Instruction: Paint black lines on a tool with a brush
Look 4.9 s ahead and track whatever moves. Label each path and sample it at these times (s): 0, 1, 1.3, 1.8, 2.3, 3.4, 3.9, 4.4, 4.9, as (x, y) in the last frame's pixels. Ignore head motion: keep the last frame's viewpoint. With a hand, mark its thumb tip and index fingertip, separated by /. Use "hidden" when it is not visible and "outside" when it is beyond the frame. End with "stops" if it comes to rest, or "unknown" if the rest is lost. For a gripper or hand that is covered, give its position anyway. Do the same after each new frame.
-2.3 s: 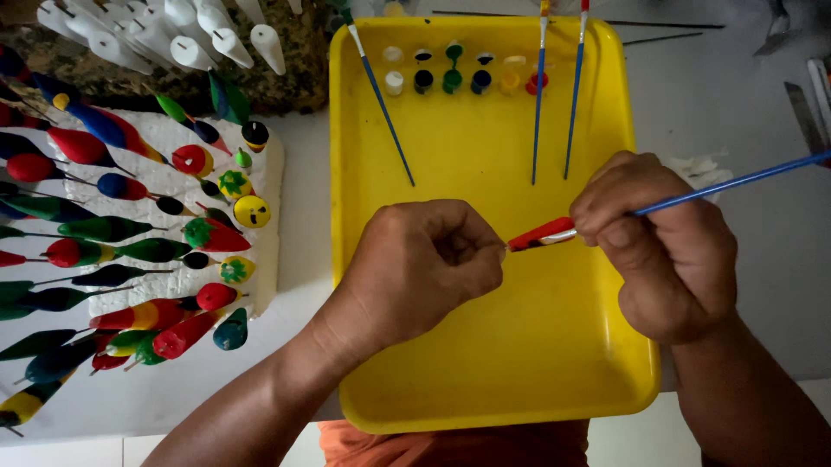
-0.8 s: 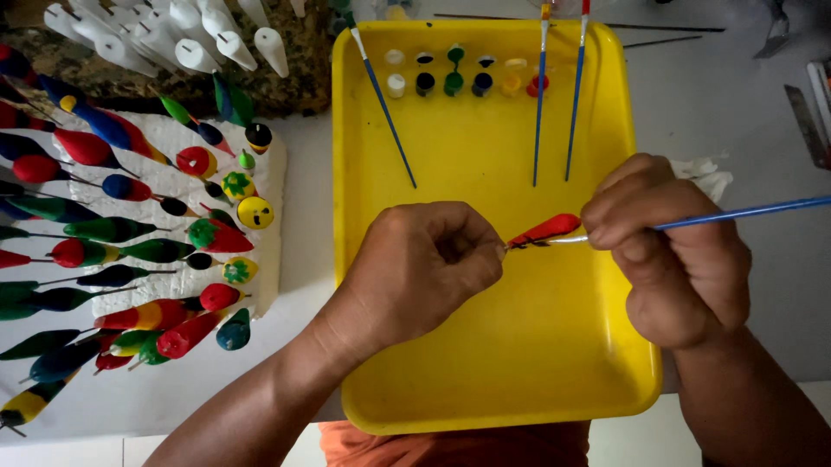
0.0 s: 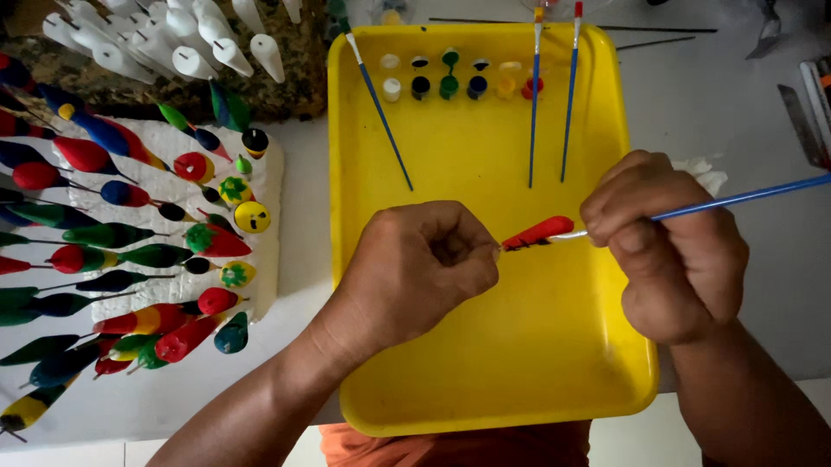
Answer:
blue paintbrush with black paint on its tip: (678, 211) (691, 208) (687, 204) (696, 210) (702, 211) (706, 200) (709, 200) (710, 204) (735, 192)
right hand: (626, 230)/(599, 231) (632, 228)/(609, 229) (630, 227)/(601, 225) (647, 229)/(609, 227) (653, 233)/(620, 227) (654, 221)/(624, 216) (661, 224)/(626, 218) (659, 226)/(624, 219) (687, 218)/(654, 206)

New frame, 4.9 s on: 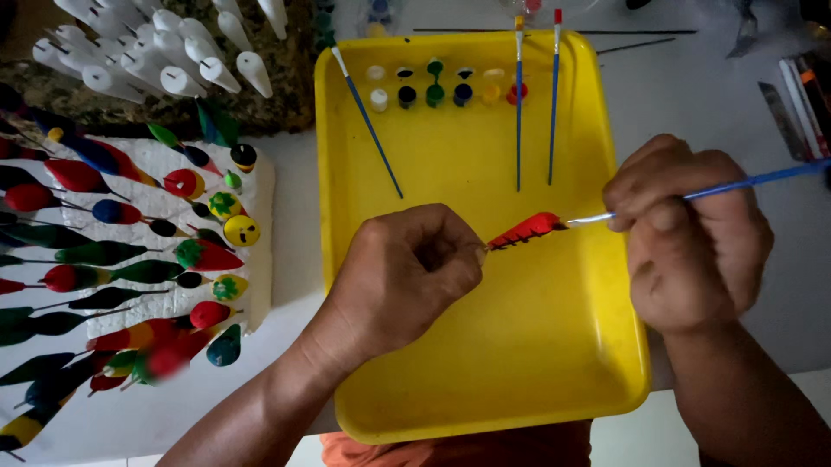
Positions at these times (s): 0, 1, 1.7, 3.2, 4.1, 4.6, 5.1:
blue paintbrush with black paint on its tip: (706, 192) (708, 194) (706, 195) (695, 203) (726, 209) (701, 192) (728, 191)
right hand: (661, 219)/(632, 207) (653, 210)/(627, 215) (658, 215)/(626, 213) (643, 225)/(610, 224) (681, 227)/(650, 229) (646, 216)/(616, 214) (686, 207)/(659, 218)

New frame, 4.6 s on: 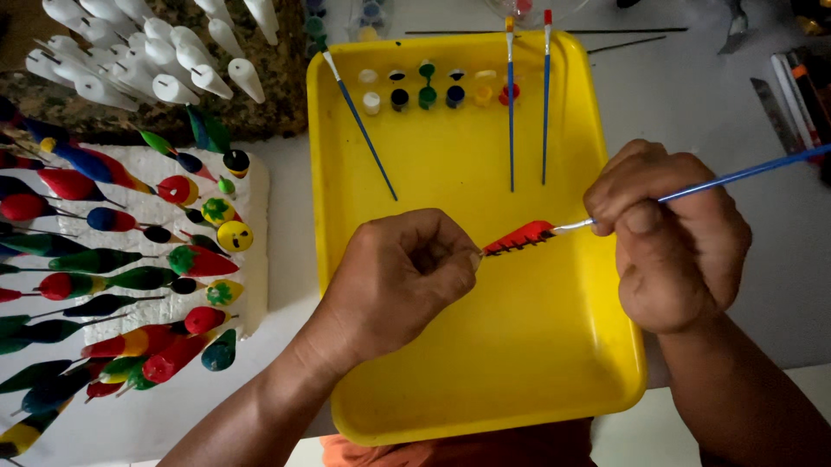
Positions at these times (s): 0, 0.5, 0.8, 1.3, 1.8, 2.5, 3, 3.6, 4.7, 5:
red and yellow fishing float with black stripes: (519, 237) (523, 235) (528, 233) (528, 234) (529, 235) (529, 234) (529, 233) (530, 235) (511, 195) (519, 208)
blue paintbrush with black paint on its tip: (688, 191) (716, 189) (724, 180) (720, 183) (717, 179) (725, 185) (724, 181) (743, 185) (687, 186) (675, 171)
left hand: (472, 263)/(468, 270) (474, 254)/(471, 265) (477, 250)/(478, 259) (477, 250)/(477, 261) (477, 250)/(476, 264) (478, 250)/(479, 262) (478, 249)/(476, 263) (479, 247)/(477, 261) (468, 237)/(477, 243) (472, 243)/(480, 245)
right hand: (635, 216)/(606, 214) (674, 206)/(649, 217) (686, 202)/(654, 201) (679, 204)/(651, 202) (674, 206)/(642, 203) (683, 209)/(651, 210) (680, 206)/(647, 207) (704, 209)/(685, 210) (647, 173)/(611, 145) (601, 192)/(591, 161)

